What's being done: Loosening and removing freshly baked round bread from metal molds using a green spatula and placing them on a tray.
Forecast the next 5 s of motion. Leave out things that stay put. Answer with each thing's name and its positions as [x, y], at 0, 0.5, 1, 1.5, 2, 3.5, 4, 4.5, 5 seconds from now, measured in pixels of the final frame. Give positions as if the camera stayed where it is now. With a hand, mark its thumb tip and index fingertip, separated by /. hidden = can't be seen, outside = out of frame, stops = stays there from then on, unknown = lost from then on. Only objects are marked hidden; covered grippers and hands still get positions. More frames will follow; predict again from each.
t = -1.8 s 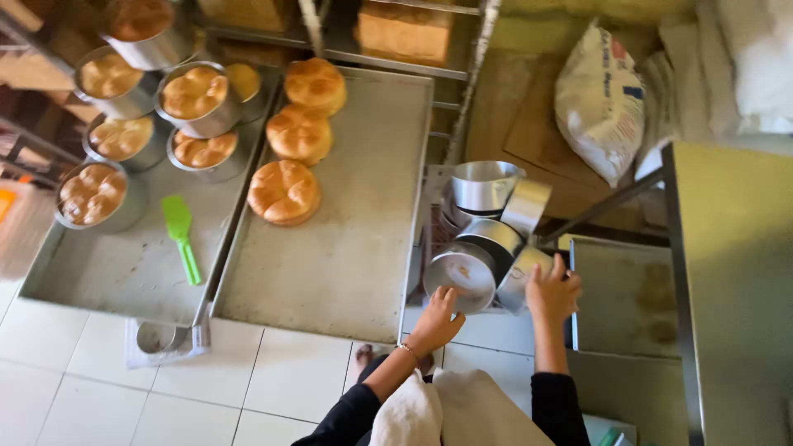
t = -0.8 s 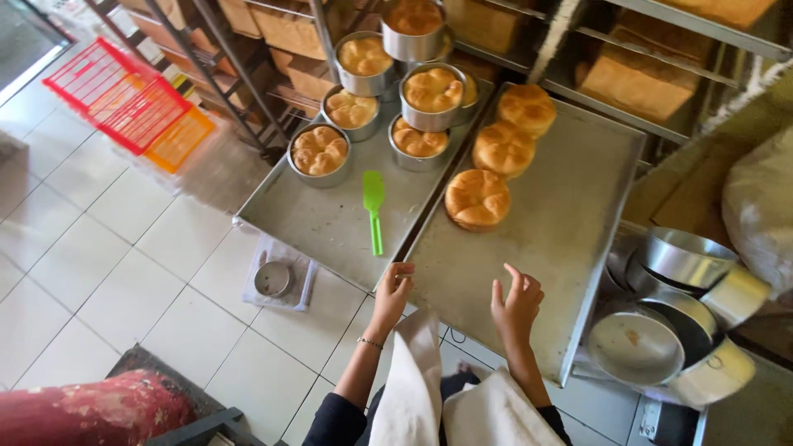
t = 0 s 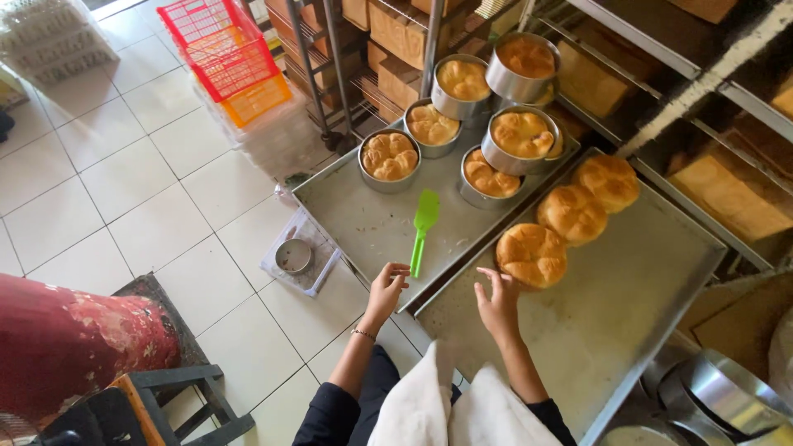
green spatula: [423, 227] [423, 227] [423, 227] [423, 227] [423, 227] [412, 176] [392, 176] [392, 176] [412, 178]
round metal mold: [389, 160] [389, 160] [389, 160] [385, 168] [381, 162] [348, 113] [353, 109] [353, 111] [363, 147]
round golden bread: [389, 156] [389, 156] [389, 156] [385, 166] [380, 160] [348, 112] [355, 111] [355, 115] [364, 151]
left hand: [401, 275]/[407, 268] [359, 214]/[364, 211] [361, 178]/[358, 172] [365, 176]/[361, 168] [353, 168]/[354, 154] [331, 149]/[326, 114] [336, 148]/[327, 108] [336, 153]/[330, 110] [344, 175]/[352, 131]
right hand: [476, 285]/[480, 270] [402, 225]/[402, 218] [408, 197]/[422, 198] [401, 194]/[402, 202] [402, 194]/[405, 200] [387, 199]/[401, 185] [369, 191]/[384, 183] [373, 183]/[385, 180] [398, 182]/[408, 182]

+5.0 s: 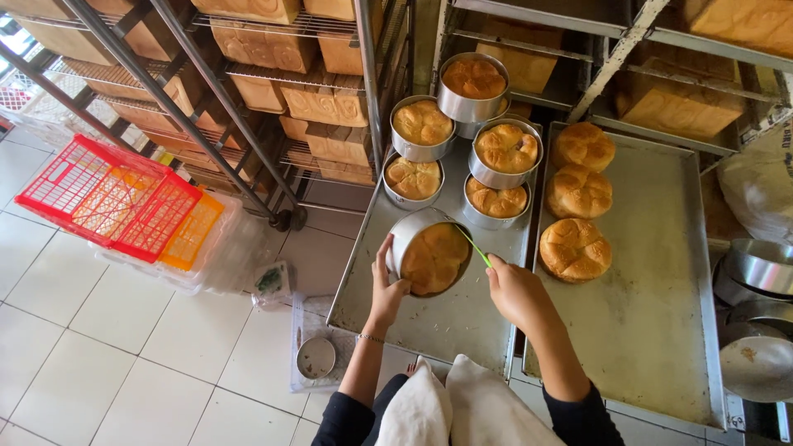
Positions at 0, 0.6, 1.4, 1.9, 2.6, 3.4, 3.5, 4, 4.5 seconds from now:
green spatula: [477, 249] [480, 251] [461, 251] [438, 255] [434, 268] [466, 218] [466, 213] [442, 212] [428, 233]
round metal mold: [428, 253] [427, 249] [447, 272] [447, 244] [431, 227] [424, 222] [427, 227] [425, 244] [438, 262]
round golden bread: [435, 258] [432, 251] [449, 281] [453, 241] [435, 228] [431, 224] [435, 229] [429, 245] [440, 266]
left hand: [405, 284]/[390, 236] [400, 273]/[389, 227] [418, 275]/[427, 232] [420, 267]/[410, 216] [411, 264]/[385, 217] [415, 259]/[386, 214] [416, 262]/[390, 218] [406, 262]/[389, 223] [408, 268]/[406, 230]
right hand: [489, 270]/[490, 261] [494, 272]/[493, 266] [480, 269]/[473, 251] [456, 272]/[453, 250] [456, 278]/[446, 271] [488, 232]/[488, 235] [484, 227]/[484, 230] [477, 219]/[452, 203] [457, 222]/[446, 214]

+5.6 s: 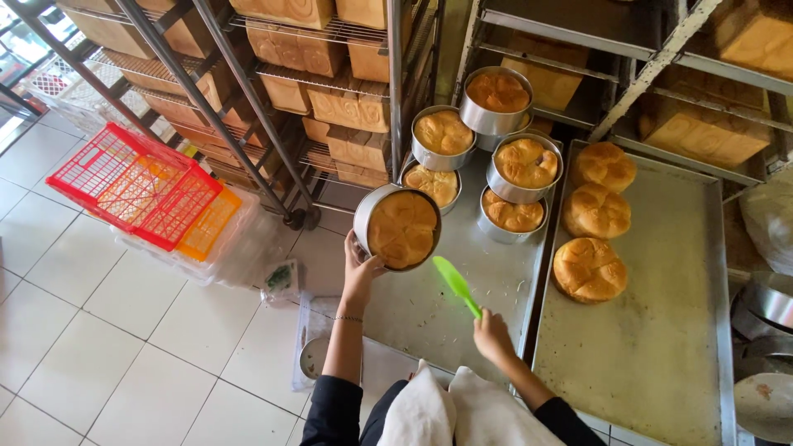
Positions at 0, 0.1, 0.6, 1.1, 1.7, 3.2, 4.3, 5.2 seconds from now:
green spatula: [458, 287] [453, 291] [469, 311] stops
round metal mold: [398, 228] [400, 224] [418, 220] [436, 211] [450, 211] [399, 205] [398, 273] [398, 273]
round golden bread: [403, 229] [406, 226] [432, 227] [449, 234] [471, 242] [473, 246] [481, 261] [452, 246]
left hand: [380, 258]/[356, 227] [381, 257]/[357, 224] [407, 257]/[374, 216] [431, 256]/[414, 206] [441, 259]/[453, 207] [378, 213]/[355, 191] [400, 263]/[387, 239] [418, 241]/[444, 235]
right hand: [476, 318]/[484, 307] [469, 324]/[477, 309] [470, 227]/[471, 212] [482, 206]/[446, 194] [494, 216]/[465, 198] [516, 246]/[486, 226] [526, 253]/[492, 233] [492, 222]/[491, 210]

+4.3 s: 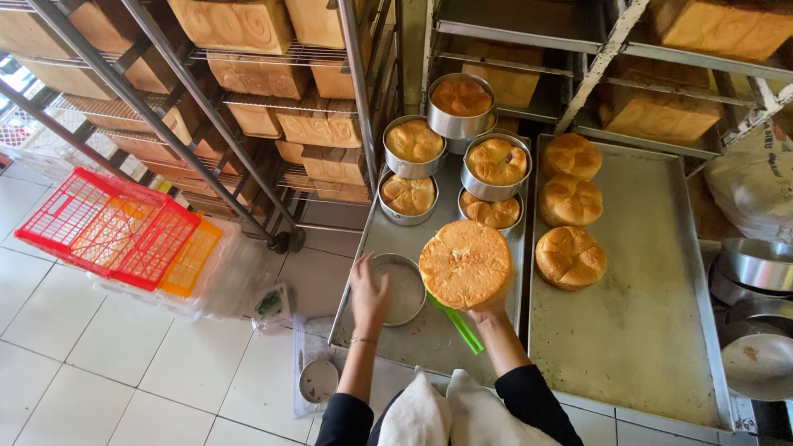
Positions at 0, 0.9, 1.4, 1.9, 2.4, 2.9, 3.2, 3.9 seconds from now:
round golden bread: [466, 264] [436, 253] [440, 262] [493, 287] [556, 307] [562, 319] [563, 313] [573, 307]
left hand: [386, 275]/[371, 253] [402, 251]/[428, 242] [403, 251]/[432, 241] [460, 261]/[490, 261] [514, 285]/[533, 294] [523, 301]/[528, 306] [532, 292]/[529, 291] [571, 308]/[550, 279]
right hand: [509, 252]/[473, 235] [471, 225]/[470, 213] [502, 230]/[485, 225] [536, 272]/[511, 265] [605, 295]/[579, 291] [609, 308]/[585, 304] [610, 303]/[588, 297] [607, 297]/[596, 290]

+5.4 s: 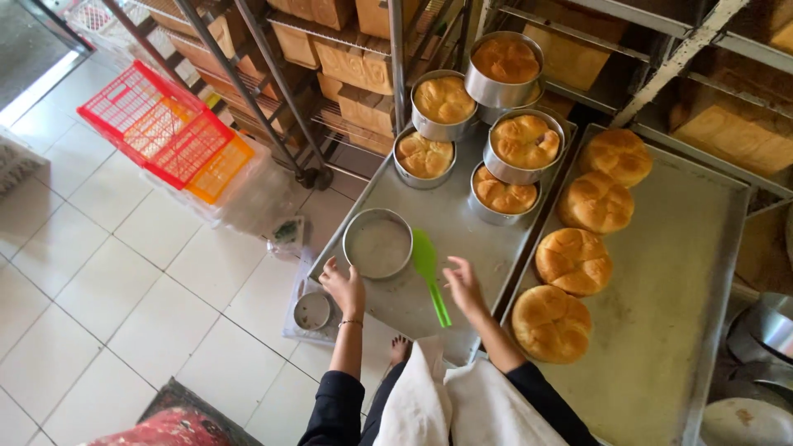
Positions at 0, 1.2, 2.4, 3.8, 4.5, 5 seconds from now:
round metal mold: [378, 244] [512, 269] [679, 354] outside outside [784, 329]
left hand: [351, 266]/[332, 258] [479, 281]/[467, 260] [658, 367]/[644, 327] outside outside outside
right hand: [449, 267]/[451, 256] [540, 310]/[571, 290] [717, 405]/[718, 384] outside outside outside

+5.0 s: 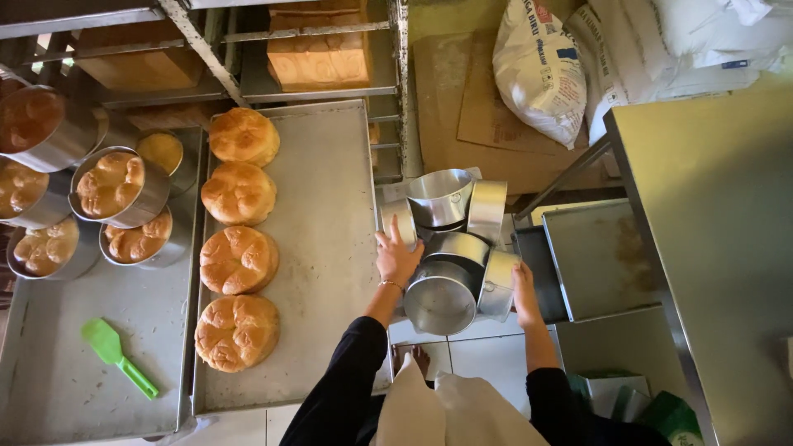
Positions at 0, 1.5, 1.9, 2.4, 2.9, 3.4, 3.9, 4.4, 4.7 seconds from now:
left hand: [421, 243]/[390, 215] [412, 242]/[391, 196] [407, 237]/[389, 195] [403, 232]/[384, 195] [397, 251]/[371, 216] [309, 301]/[279, 285] [195, 357]/[197, 344] [145, 378]/[152, 367] [138, 374]/[147, 363]
right hand: [517, 266]/[516, 260] [515, 262]/[516, 259] [513, 259]/[513, 255] [515, 260]/[519, 254] [510, 249]/[527, 238] [378, 268]/[386, 246] [240, 337]/[244, 316] [167, 373]/[166, 355] [168, 360]/[166, 346]

